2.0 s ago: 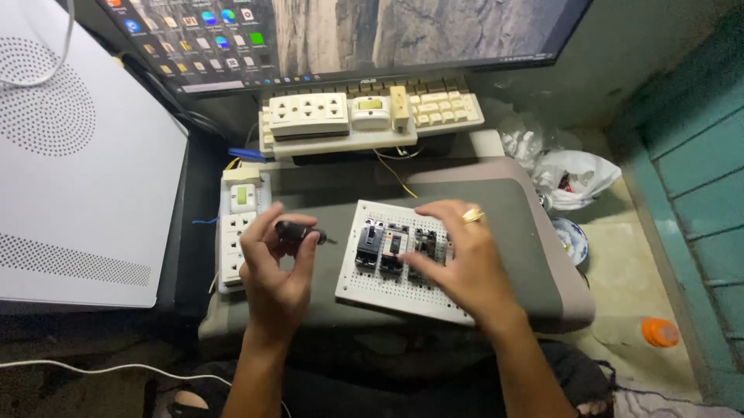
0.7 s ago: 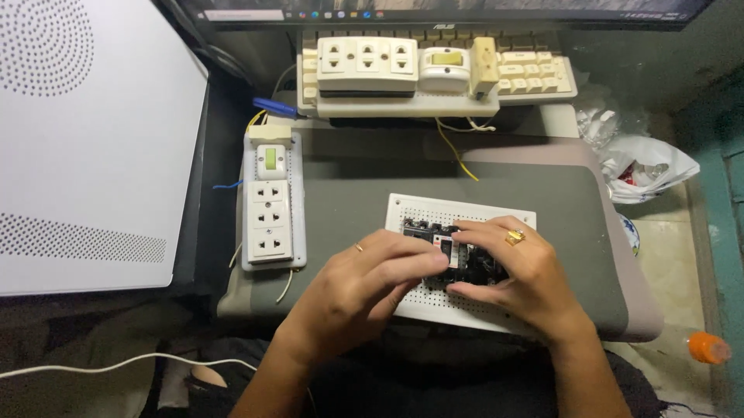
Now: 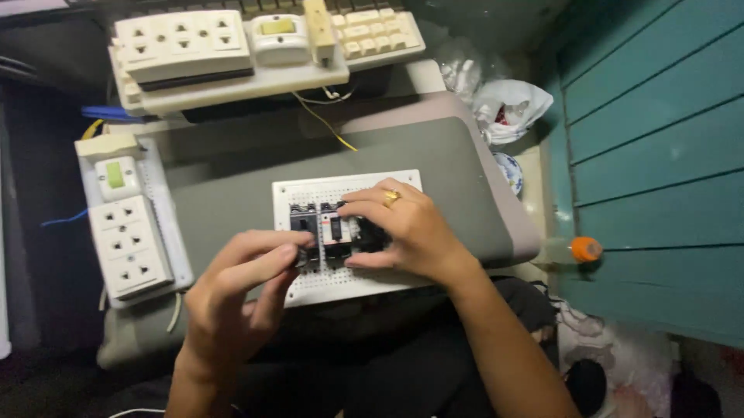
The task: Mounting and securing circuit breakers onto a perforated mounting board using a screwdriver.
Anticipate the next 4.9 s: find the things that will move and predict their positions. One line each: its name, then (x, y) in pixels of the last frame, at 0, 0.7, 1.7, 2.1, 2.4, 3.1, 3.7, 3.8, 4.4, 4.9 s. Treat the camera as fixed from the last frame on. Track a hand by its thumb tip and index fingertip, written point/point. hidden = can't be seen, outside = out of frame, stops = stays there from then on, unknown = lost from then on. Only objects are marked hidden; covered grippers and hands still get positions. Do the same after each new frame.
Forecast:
black screwdriver: (299, 255) (273, 248) (298, 242) (304, 246) (296, 246) (294, 248) (308, 245) (302, 247) (301, 243) (299, 253)
black circuit breaker with yellow label: (303, 229) (291, 220) (302, 212) (308, 218) (306, 221) stops
left hand: (298, 268)/(284, 255) (283, 252)/(276, 244) (312, 262)/(287, 252) (316, 262)/(292, 249) (313, 263)/(282, 254) (315, 266)/(283, 258) (314, 269)/(299, 255) (318, 265)/(290, 258) (309, 269)/(290, 253) (312, 271)/(288, 262)
right hand: (349, 257)/(344, 213) (343, 246)/(331, 202) (346, 257)/(311, 194) (347, 260)/(313, 200) (341, 261)/(313, 201) (344, 264)/(312, 201) (339, 261)/(313, 201) (346, 259)/(315, 202) (332, 261)/(311, 201) (343, 262)/(312, 201)

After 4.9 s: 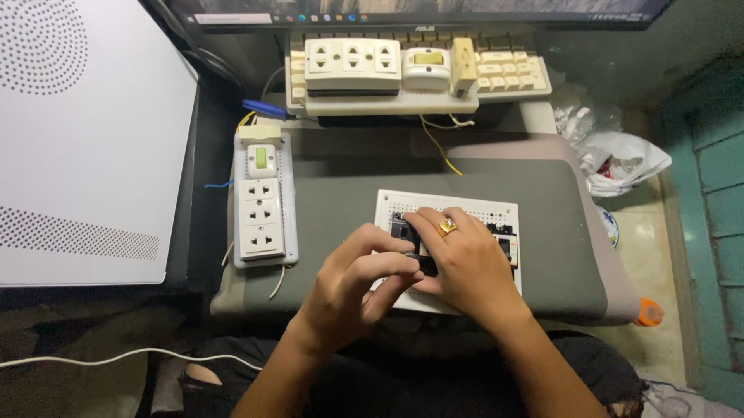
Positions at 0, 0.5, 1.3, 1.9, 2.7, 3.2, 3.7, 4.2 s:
black screwdriver: (412, 257) (419, 249) (406, 257) (406, 250) (401, 243) (370, 265) (358, 253) (355, 252)
white perforated mounting board: (446, 254) (450, 252) (448, 252) (449, 253) (451, 253) (469, 250) stops
black circuit breaker with yellow label: (402, 232) (404, 224) (404, 234) (406, 235) (410, 241) (425, 236) stops
long metal screw: hidden hidden hidden hidden hidden (435, 264) (510, 186) (549, 146)
left hand: (414, 276)/(406, 262) (416, 255)/(430, 248) (416, 273)/(400, 259) (417, 267)/(415, 254) (414, 254)/(404, 238) (380, 281)/(325, 271) (365, 265)/(311, 253) (362, 264)/(309, 250)
right hand: (418, 277)/(409, 214) (405, 267)/(413, 216) (416, 274)/(411, 214) (405, 274)/(408, 212) (406, 261)/(404, 213) (428, 263)/(433, 259) (555, 154)/(560, 160) (565, 145)/(569, 157)

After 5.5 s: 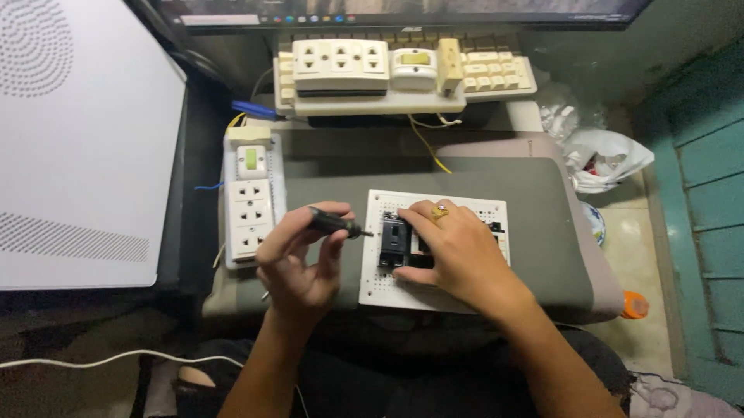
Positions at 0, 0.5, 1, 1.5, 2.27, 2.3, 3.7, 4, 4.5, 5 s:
black screwdriver: (337, 224) (376, 227) (388, 229) (390, 230) (394, 231) (396, 231) (385, 231) (387, 231) (390, 240) (395, 241)
white perforated mounting board: (435, 252) (430, 277) (442, 275) (441, 276) (441, 275) (441, 274) (432, 278) (433, 277) (434, 277) (442, 276)
black circuit breaker with yellow label: (394, 242) (392, 280) (402, 279) (400, 277) (400, 279) (401, 278) (393, 283) (393, 282) (395, 284) (402, 280)
left hand: (347, 230)/(302, 204) (391, 238)/(379, 211) (398, 241)/(389, 219) (394, 249)/(386, 219) (399, 240)/(403, 227) (399, 238)/(405, 225) (393, 240)/(396, 221) (390, 239)/(398, 218) (397, 249)/(396, 237) (403, 247)/(404, 229)
right hand: (403, 271)/(402, 213) (402, 324)/(398, 248) (399, 325)/(391, 242) (404, 319)/(400, 250) (402, 325)/(395, 243) (402, 326)/(395, 244) (405, 323)/(392, 241) (402, 322)/(394, 244) (400, 323)/(391, 245) (398, 279)/(393, 246)

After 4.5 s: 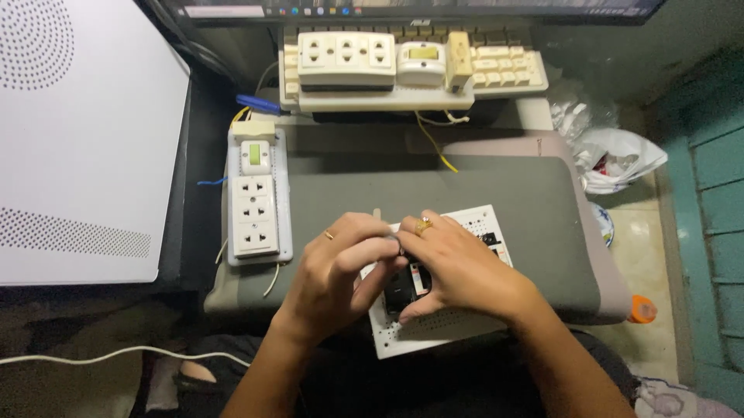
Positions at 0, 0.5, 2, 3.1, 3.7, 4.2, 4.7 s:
right hand: (401, 326)/(394, 247) (401, 282)/(396, 249) (410, 249)/(396, 248) (411, 250)/(393, 244) (410, 247)/(390, 252) stops

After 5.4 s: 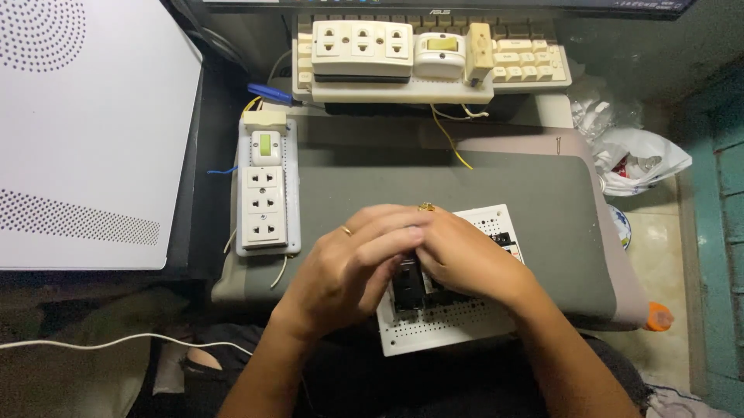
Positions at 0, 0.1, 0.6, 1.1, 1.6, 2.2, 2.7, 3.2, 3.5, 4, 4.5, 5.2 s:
black screwdriver: (414, 233) (413, 238) (412, 242) (414, 233) (400, 240) (368, 208) (376, 206) (408, 227) (409, 231) (401, 219) (398, 218) (395, 215)
black circuit breaker with yellow label: (408, 284) (408, 286) (409, 288) (409, 286) (411, 292) (415, 286) (417, 258) (431, 288) (434, 293) (430, 273) (428, 271) (426, 268)
long metal screw: hidden hidden hidden hidden hidden hidden hidden hidden hidden (559, 206) (541, 190) (553, 153)
left hand: (408, 247)/(428, 231) (411, 251)/(423, 240) (412, 249)/(424, 243) (412, 249)/(427, 235) (414, 255)/(411, 236) (403, 260)/(398, 223) (403, 303)/(406, 213) (391, 325)/(440, 242) (392, 327)/(440, 248) (391, 311)/(430, 232) (393, 308)/(430, 225) (393, 304)/(427, 222)
right hand: (419, 244)/(407, 249) (420, 244)/(405, 246) (411, 245)/(401, 251) (418, 245)/(403, 245) (422, 246)/(407, 243) (422, 318)/(404, 251) (427, 316)/(418, 223) (452, 266)/(453, 257) (460, 273)/(467, 261) (570, 200)/(568, 193) (543, 198)/(564, 197) (554, 165)/(561, 172)

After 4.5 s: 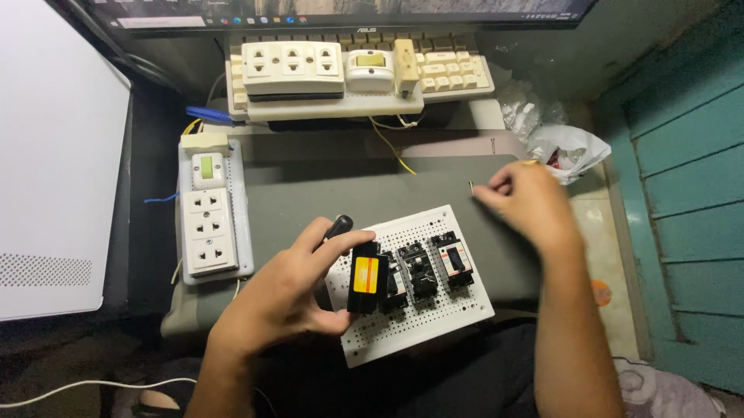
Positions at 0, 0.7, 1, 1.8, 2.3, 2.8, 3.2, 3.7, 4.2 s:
black screwdriver: (337, 230) (334, 227) (333, 225) (324, 222) (319, 225) (310, 228) (313, 229) (310, 228) (307, 230)
black circuit breaker with yellow label: (367, 279) (365, 276) (363, 277) (357, 269) (371, 258) (513, 171) (503, 176) (502, 172) (486, 177)
long metal screw: (472, 188) (480, 153) (480, 146) stops
left hand: (342, 319)/(368, 233) (342, 315)/(365, 230) (344, 320)/(365, 230) (342, 306)/(357, 222) (368, 297)/(358, 219) (351, 263)/(350, 217) (350, 262)/(352, 219) (344, 265)/(349, 221) (326, 257)/(341, 219)
right hand: (479, 195)/(498, 192) (486, 164)/(493, 169) (486, 159)/(491, 163) (487, 155)/(493, 160) (396, 277)/(404, 208) (501, 195)/(518, 165) (498, 193)/(504, 163) (501, 191)/(507, 150) (433, 313)/(408, 222)

